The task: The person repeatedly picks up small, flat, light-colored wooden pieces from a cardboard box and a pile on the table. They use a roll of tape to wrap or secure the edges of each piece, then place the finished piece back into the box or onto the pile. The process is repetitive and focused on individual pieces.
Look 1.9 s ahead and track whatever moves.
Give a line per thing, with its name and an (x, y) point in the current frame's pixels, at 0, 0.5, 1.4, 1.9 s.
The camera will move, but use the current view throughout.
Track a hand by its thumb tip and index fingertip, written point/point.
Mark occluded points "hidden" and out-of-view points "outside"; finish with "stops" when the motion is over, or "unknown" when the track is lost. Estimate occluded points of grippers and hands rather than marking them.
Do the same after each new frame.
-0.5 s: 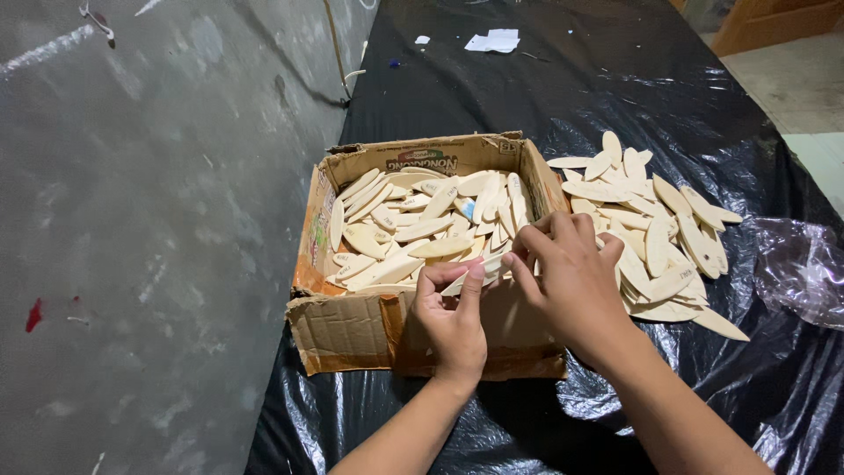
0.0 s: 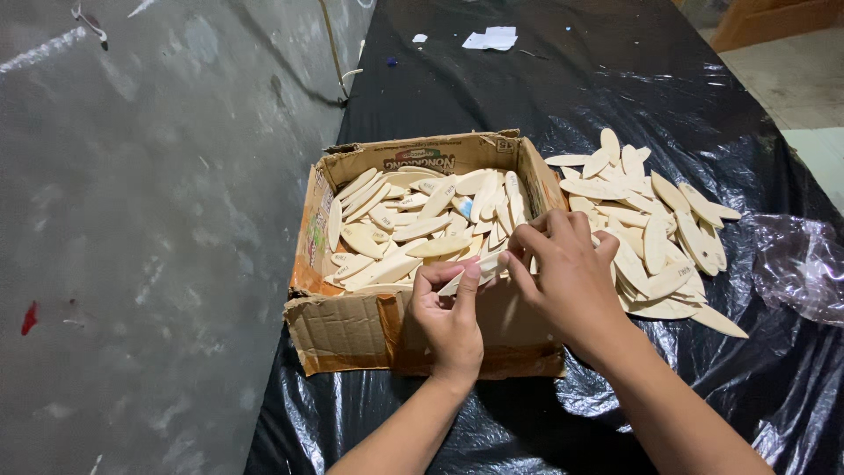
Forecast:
flat oval wooden piece: (471, 274) (474, 274) (455, 270) (455, 269)
left hand: (470, 263)/(456, 276) (479, 263)/(464, 276) (480, 259)/(463, 254) (488, 264)/(464, 259)
right hand: (508, 259)/(520, 264) (508, 258)/(521, 263) (485, 266)/(503, 259) (486, 266)/(505, 263)

